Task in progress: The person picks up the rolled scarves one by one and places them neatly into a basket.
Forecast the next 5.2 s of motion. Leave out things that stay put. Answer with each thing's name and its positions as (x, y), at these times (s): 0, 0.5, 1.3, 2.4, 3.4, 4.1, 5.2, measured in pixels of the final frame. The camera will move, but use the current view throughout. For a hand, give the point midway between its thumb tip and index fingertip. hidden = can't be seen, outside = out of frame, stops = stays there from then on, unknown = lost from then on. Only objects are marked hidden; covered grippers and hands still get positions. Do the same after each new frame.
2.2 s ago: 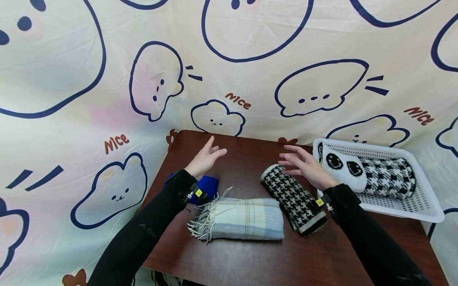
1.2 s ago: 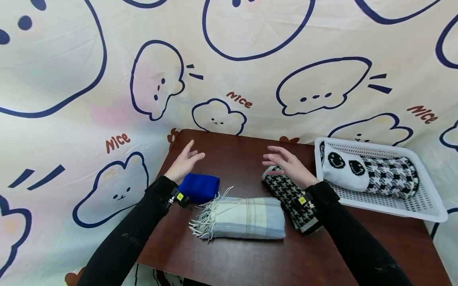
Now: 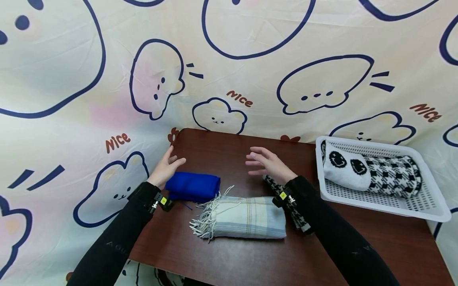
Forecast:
left hand: (186, 151) (180, 156) (177, 165) (180, 173) (183, 175) stops
right hand: (258, 151) (246, 154) (231, 156) (229, 166) (222, 174) (219, 179) (217, 175)

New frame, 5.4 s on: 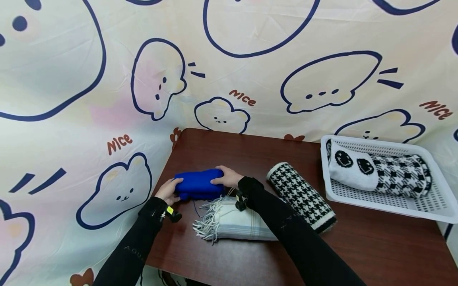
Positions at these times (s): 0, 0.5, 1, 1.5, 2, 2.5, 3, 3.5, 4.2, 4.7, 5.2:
rolled royal blue scarf: (199, 183) (201, 180) (203, 177) (206, 175) (210, 173) (212, 172) (215, 171) (219, 170) (224, 168) (229, 166) (236, 164)
left hand: (188, 178) (188, 176) (190, 174) (191, 170) (195, 166) (198, 165) (200, 163) (204, 161) (209, 159) (214, 156) (220, 154)
right hand: (221, 174) (223, 169) (227, 166) (232, 164) (236, 163) (238, 162) (241, 160) (245, 159) (251, 156) (257, 155) (263, 155)

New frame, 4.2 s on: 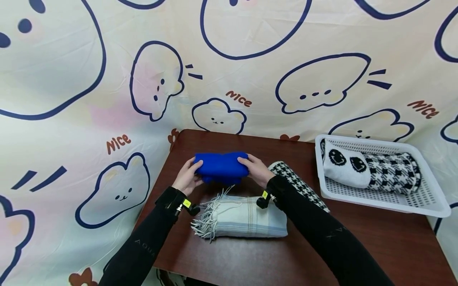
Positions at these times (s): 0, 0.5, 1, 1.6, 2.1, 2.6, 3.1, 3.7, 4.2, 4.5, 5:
rolled royal blue scarf: (221, 167) (227, 165) (233, 163) (243, 162) (252, 161) (260, 161) (268, 160) (277, 161) (282, 161) (286, 162) (294, 162)
left hand: (206, 158) (212, 156) (218, 153) (227, 151) (236, 150) (244, 149) (251, 149) (258, 149) (263, 149) (268, 150) (275, 149)
right hand: (247, 155) (253, 154) (259, 154) (270, 153) (279, 152) (288, 151) (297, 151) (306, 152) (311, 154) (316, 153) (326, 154)

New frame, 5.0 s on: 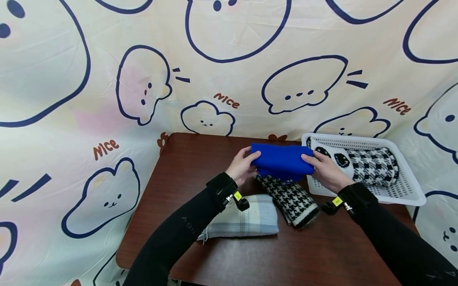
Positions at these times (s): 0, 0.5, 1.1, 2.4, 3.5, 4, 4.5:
rolled royal blue scarf: (282, 160) (291, 162) (299, 162) (314, 165) (327, 170) (333, 172) (341, 174)
left hand: (263, 149) (272, 149) (279, 149) (293, 152) (306, 155) (311, 156) (319, 158)
right hand: (311, 151) (321, 152) (329, 153) (346, 156) (362, 161) (367, 162) (375, 165)

